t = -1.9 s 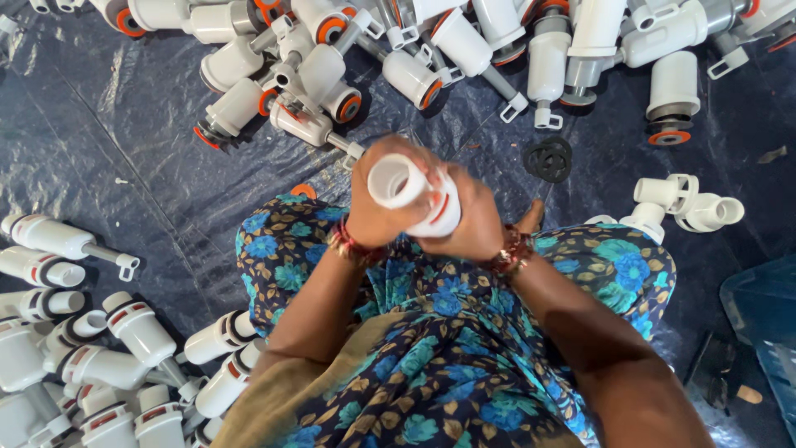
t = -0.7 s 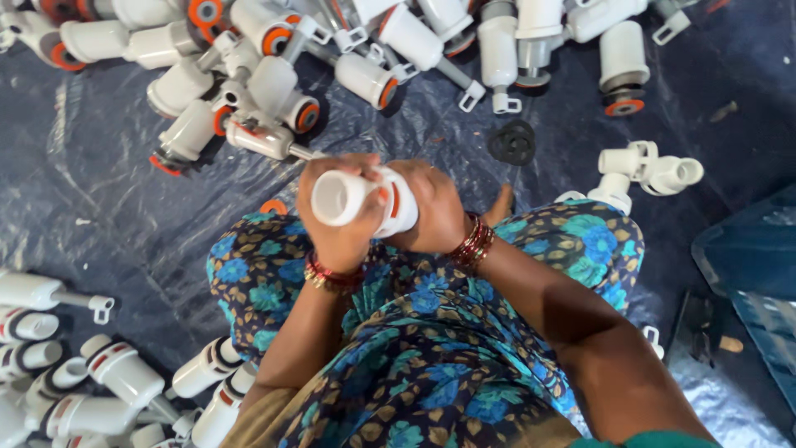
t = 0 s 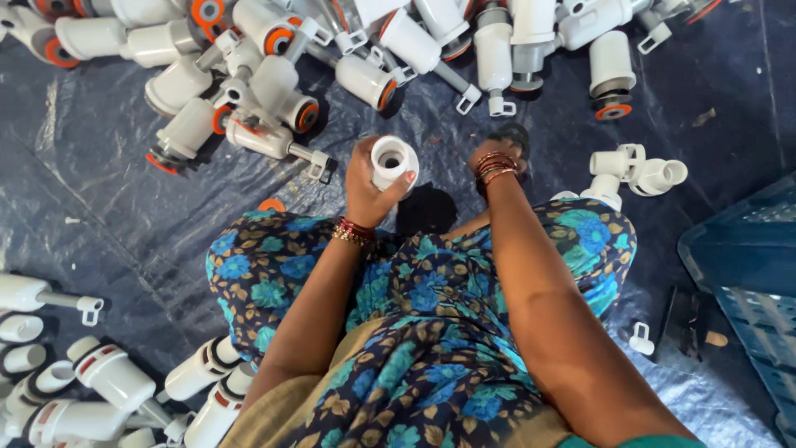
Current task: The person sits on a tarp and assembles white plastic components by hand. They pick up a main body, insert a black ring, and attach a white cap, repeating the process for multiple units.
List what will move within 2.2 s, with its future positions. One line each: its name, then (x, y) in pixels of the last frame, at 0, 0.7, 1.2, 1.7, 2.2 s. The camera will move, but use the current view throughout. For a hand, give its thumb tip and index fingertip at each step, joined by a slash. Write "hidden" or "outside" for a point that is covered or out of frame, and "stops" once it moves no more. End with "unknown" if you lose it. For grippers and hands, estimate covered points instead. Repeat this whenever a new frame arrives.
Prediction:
white valve assembly with cap: (393, 165) (396, 165) (398, 171) (399, 169) (417, 162)
black rubber ring: (505, 136) (444, 100) (444, 111) (444, 125) (417, 170)
left hand: (413, 174)/(387, 145) (414, 176)/(388, 144) (418, 183)/(394, 148) (414, 187)/(392, 145) (405, 165)/(404, 133)
right hand: (476, 152)/(488, 145) (465, 136)/(462, 113) (436, 139)/(437, 102) (449, 120)/(440, 96) (420, 166)/(416, 128)

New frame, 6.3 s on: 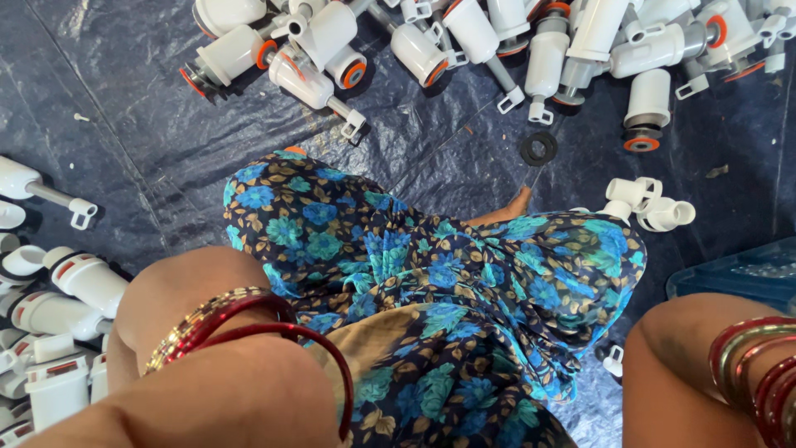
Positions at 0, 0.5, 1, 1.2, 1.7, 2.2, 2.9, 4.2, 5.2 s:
white valve body with orange seal: (545, 63) (545, 63) (545, 63) (545, 63) (528, 15) (448, 21) (444, 110) (458, 144) (460, 111)
white slotted cap: (668, 214) (668, 214) (668, 214) (668, 214) (668, 214) (668, 214) (668, 214) (637, 161) (463, 108)
left hand: (355, 398)/(322, 340) (341, 439)/(325, 412) (331, 285)/(320, 267) (424, 121)/(426, 113) (420, 143)/(416, 141) (403, 122)/(398, 103) (409, 140)/(413, 137) (393, 144)/(391, 149) (412, 153)/(426, 152)

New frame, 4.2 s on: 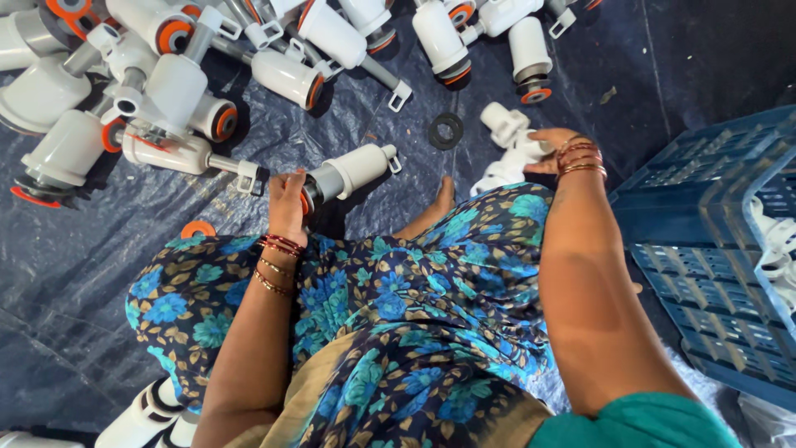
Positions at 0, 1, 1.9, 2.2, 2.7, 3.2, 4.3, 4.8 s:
white valve body with orange seal: (354, 171) (343, 150) (338, 145) (338, 146) (332, 141) (323, 146) (315, 146) (319, 151)
white slotted cap: (529, 148) (349, 190) (348, 198) (348, 201) (350, 200) (350, 205) (347, 210) (352, 216)
left hand: (298, 172)/(298, 176) (318, 180)/(334, 171) (331, 192)/(342, 174) (336, 191)/(345, 174) (339, 192)/(347, 172) (345, 195)/(350, 176) (348, 199)/(344, 177) (351, 206)/(351, 183)
right hand: (519, 157)/(521, 132) (350, 230)/(365, 161) (365, 187)/(364, 162) (363, 190)/(363, 167) (366, 187)/(359, 163) (364, 194)/(362, 171) (359, 198)/(360, 176) (362, 203)/(362, 182)

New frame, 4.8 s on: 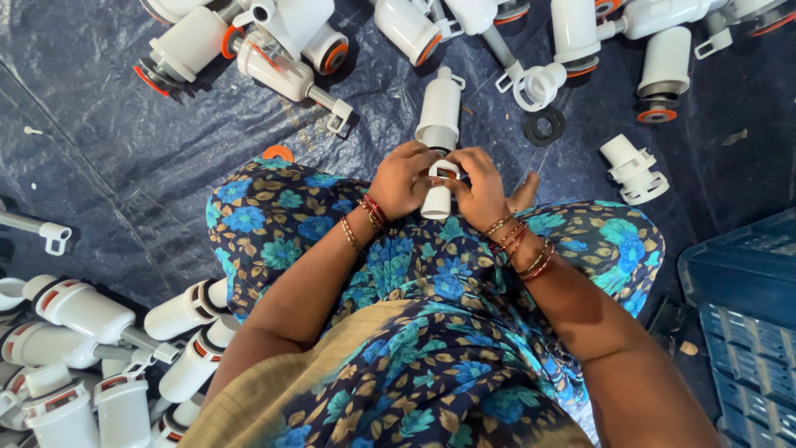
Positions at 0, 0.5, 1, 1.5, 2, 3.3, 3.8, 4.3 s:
white valve body with orange seal: (439, 113) (438, 105) (437, 116) (433, 103) (433, 97) (450, 115) (438, 117) (433, 125)
white slotted cap: (439, 188) (434, 180) (438, 194) (434, 172) (434, 158) (410, 124) (372, 108) (372, 103)
left hand: (430, 178)/(438, 155) (427, 172)/(431, 149) (427, 184)/(435, 165) (425, 166)/(424, 141) (445, 194)/(425, 133) (390, 137)/(420, 100) (320, 97)/(383, 87) (382, 95)/(391, 78)
right hand: (442, 179)/(449, 157) (443, 179)/(449, 151) (441, 190)/(446, 164) (450, 172)/(454, 145) (453, 162)/(457, 140) (454, 161)/(481, 88) (441, 142)/(448, 87) (432, 147)/(444, 91)

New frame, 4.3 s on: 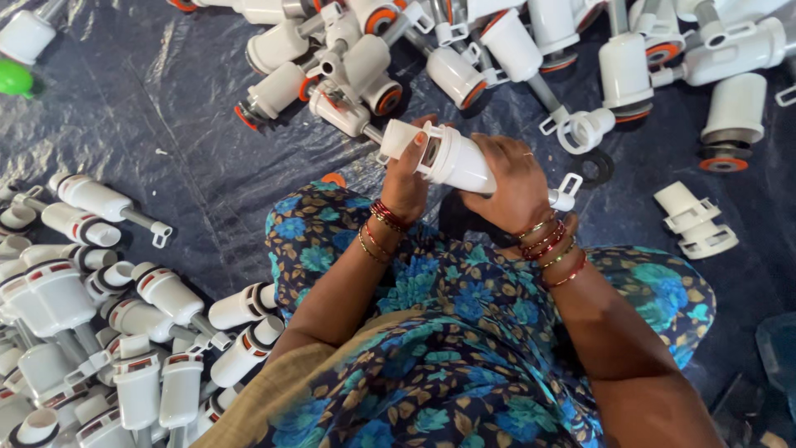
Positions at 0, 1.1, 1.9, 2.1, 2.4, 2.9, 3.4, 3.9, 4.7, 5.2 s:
white valve body with orange seal: (466, 165) (489, 193) (491, 193) (494, 222) (493, 222) (497, 227) (500, 178) (498, 185) (484, 182) (461, 195)
white slotted cap: (413, 144) (436, 160) (438, 165) (450, 184) (452, 179) (469, 169) (465, 134) (454, 158) (474, 172) (476, 178)
black rubber ring: (592, 168) (592, 168) (592, 168) (592, 168) (592, 168) (592, 168) (592, 168) (592, 168) (592, 168) (565, 166)
left hand: (420, 138)/(433, 123) (457, 162)/(451, 144) (463, 164)/(449, 143) (479, 205)/(472, 170) (488, 191)/(479, 159) (493, 184)/(492, 153) (489, 145)/(480, 117) (478, 161)/(466, 138) (501, 185)/(482, 151) (493, 200)/(483, 158)
right hand: (465, 186)/(476, 136) (462, 212)/(479, 143) (464, 208)/(482, 151) (477, 257)/(461, 183) (472, 260)/(460, 188) (477, 249)/(461, 176) (469, 194)/(503, 137) (461, 196)/(501, 147) (525, 171)/(552, 140) (574, 175)/(583, 171)

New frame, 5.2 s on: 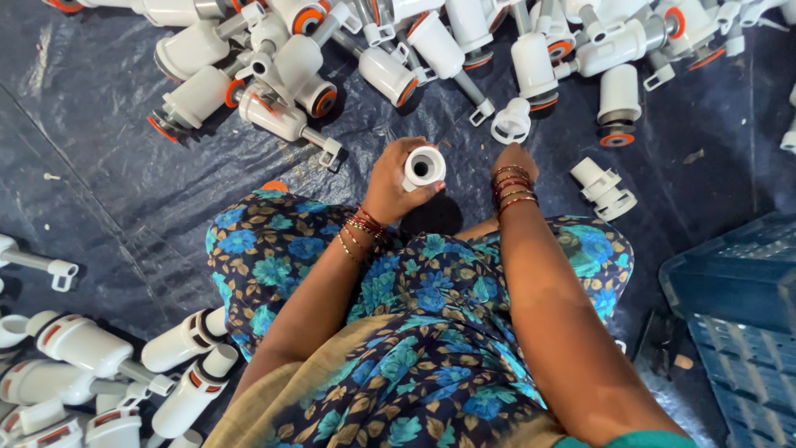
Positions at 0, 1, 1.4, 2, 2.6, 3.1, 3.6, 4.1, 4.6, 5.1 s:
white valve body with orange seal: (420, 175) (433, 165) (435, 161) (419, 177) hidden hidden (121, 341) stops
white slotted cap: (424, 165) (436, 151) (440, 144) (420, 162) (91, 175) (109, 242) (124, 296) stops
black rubber ring: (510, 145) (430, 140) (434, 141) (422, 171) hidden hidden (124, 300) stops
white valve body with orange seal: (437, 45) (437, 45) (437, 45) (437, 45) (437, 45) (432, 56) (433, 97) (423, 159) (409, 141) (414, 144)
white slotted cap: (511, 122) (511, 122) (511, 122) (511, 122) (511, 122) (511, 122) (511, 122) (511, 122) (514, 121) (490, 128)
left hand: (440, 186)/(427, 147) (429, 161)/(426, 131) (426, 160)/(430, 127) (433, 184)/(414, 140) (125, 212)/(83, 187) (277, 196)/(254, 167) (386, 162)/(352, 111) (390, 177)/(374, 144) (387, 166)/(378, 157) (399, 169)/(402, 159)
right hand: (501, 161)/(507, 158) (458, 160)/(443, 132) (444, 168)/(438, 127) (411, 194)/(414, 136) (451, 139)/(469, 115) (445, 123)/(459, 105) (485, 138)/(484, 115) (470, 160)/(463, 143) (514, 102)/(545, 91) (474, 127)/(518, 100)

